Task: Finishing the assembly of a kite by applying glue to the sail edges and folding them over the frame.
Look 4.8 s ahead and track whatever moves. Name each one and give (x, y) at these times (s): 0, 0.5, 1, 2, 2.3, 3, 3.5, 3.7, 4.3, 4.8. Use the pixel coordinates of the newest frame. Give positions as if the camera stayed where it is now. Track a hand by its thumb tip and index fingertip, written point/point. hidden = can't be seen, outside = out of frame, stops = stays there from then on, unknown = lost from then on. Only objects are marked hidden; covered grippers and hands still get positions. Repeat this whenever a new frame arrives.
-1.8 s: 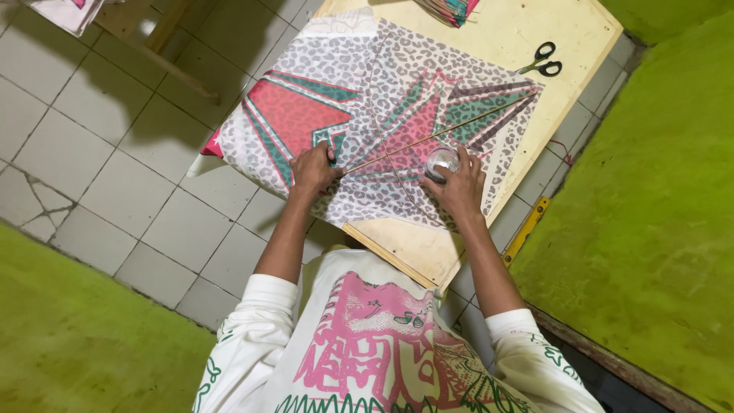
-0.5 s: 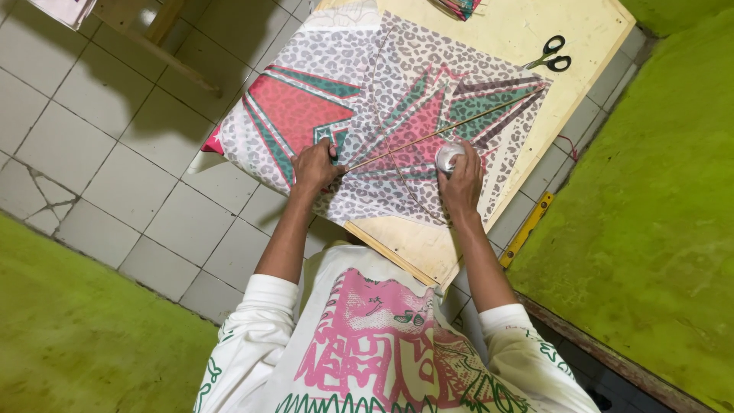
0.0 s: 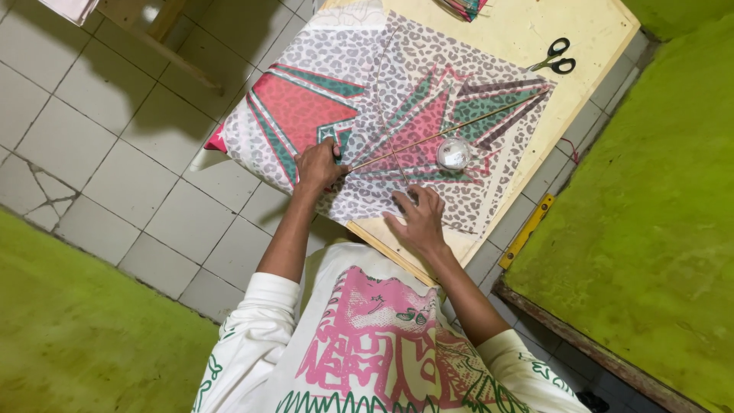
right hand: (384, 213)/(394, 194) (378, 213)/(391, 198) (373, 211)/(383, 194) (381, 220)/(400, 203) (367, 214)/(379, 188) (372, 220)/(390, 193) (381, 221)/(398, 201) (383, 226)/(401, 201) (395, 221)/(406, 206) (375, 212)/(385, 194)

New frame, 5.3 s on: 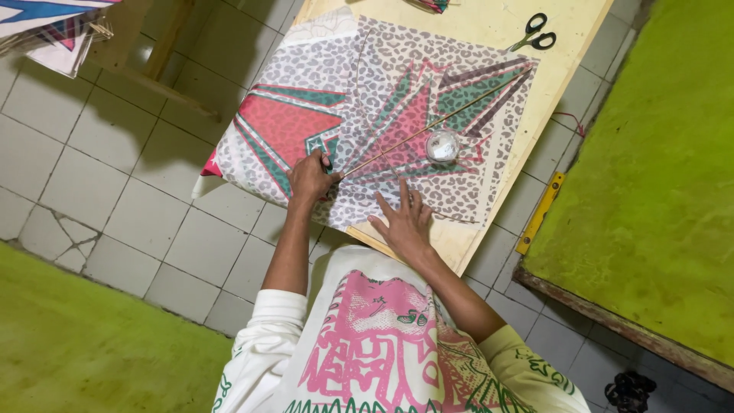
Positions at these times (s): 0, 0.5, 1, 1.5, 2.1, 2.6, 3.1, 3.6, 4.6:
right hand: (370, 216)/(378, 196) (387, 223)/(407, 208) (388, 224)/(408, 206) (383, 226)/(406, 208) (359, 222)/(377, 195) (379, 223)/(397, 198) (387, 225)/(410, 202) (399, 224)/(419, 209) (354, 218)/(371, 195)

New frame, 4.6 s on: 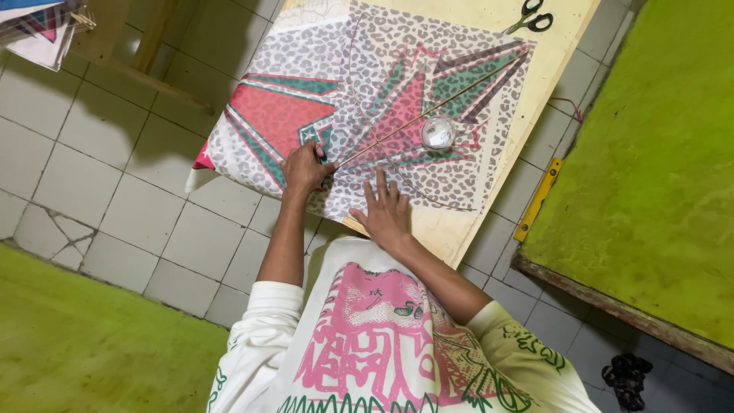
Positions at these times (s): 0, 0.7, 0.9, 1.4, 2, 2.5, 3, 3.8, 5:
right hand: (349, 208)/(366, 185) (339, 202)/(357, 178) (362, 213)/(386, 190) (370, 209)/(381, 185) (387, 213)/(404, 193) (399, 214)/(414, 197) (407, 209)/(417, 192) (447, 178)/(475, 159) (412, 200)/(422, 179)

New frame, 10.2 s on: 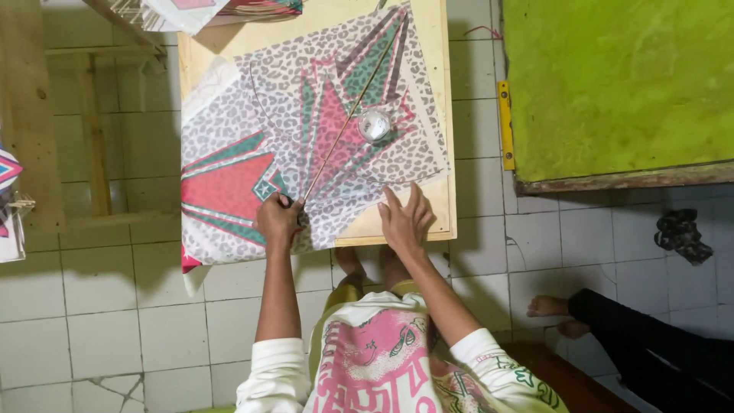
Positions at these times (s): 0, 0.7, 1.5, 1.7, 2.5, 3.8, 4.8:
left hand: (301, 204)/(288, 208) (301, 203)/(288, 207) (302, 202)/(289, 206) (301, 202)/(288, 206) (301, 203)/(291, 205) (289, 200)/(291, 197) (434, 179)/(415, 175)
right hand: (382, 204)/(384, 188) (390, 203)/(393, 188) (374, 205)/(380, 186) (376, 206)/(383, 186) (446, 191)/(453, 177) (396, 141)/(362, 108) (408, 127)/(400, 123)

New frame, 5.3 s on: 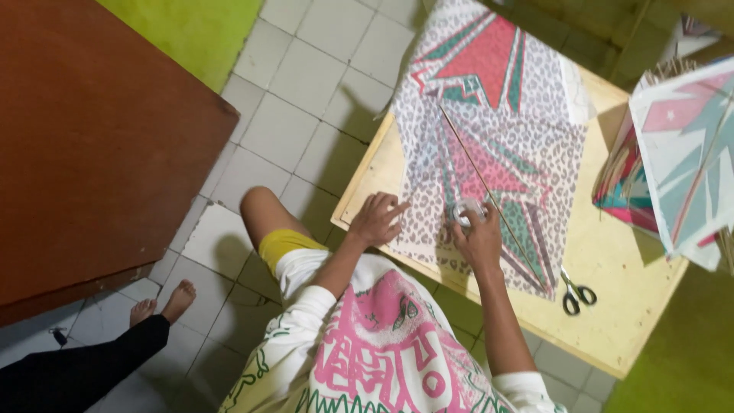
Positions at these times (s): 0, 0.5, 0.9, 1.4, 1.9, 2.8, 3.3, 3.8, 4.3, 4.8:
left hand: (398, 222)/(411, 202) (398, 220)/(408, 200) (401, 231)/(407, 211) (405, 232)/(408, 210) (406, 233)/(408, 214) (402, 235)/(404, 218) (402, 241)/(402, 219) (401, 240)/(401, 218) (405, 239)/(404, 216) (400, 241)/(401, 216)
right hand: (455, 221)/(464, 214) (459, 223)/(476, 219) (406, 259)/(414, 251) (396, 261)/(404, 247) (395, 262)/(406, 247) (401, 265)/(405, 253) (401, 264)/(402, 251) (397, 262)/(408, 248) (396, 261)/(405, 251) (400, 256)/(407, 249)

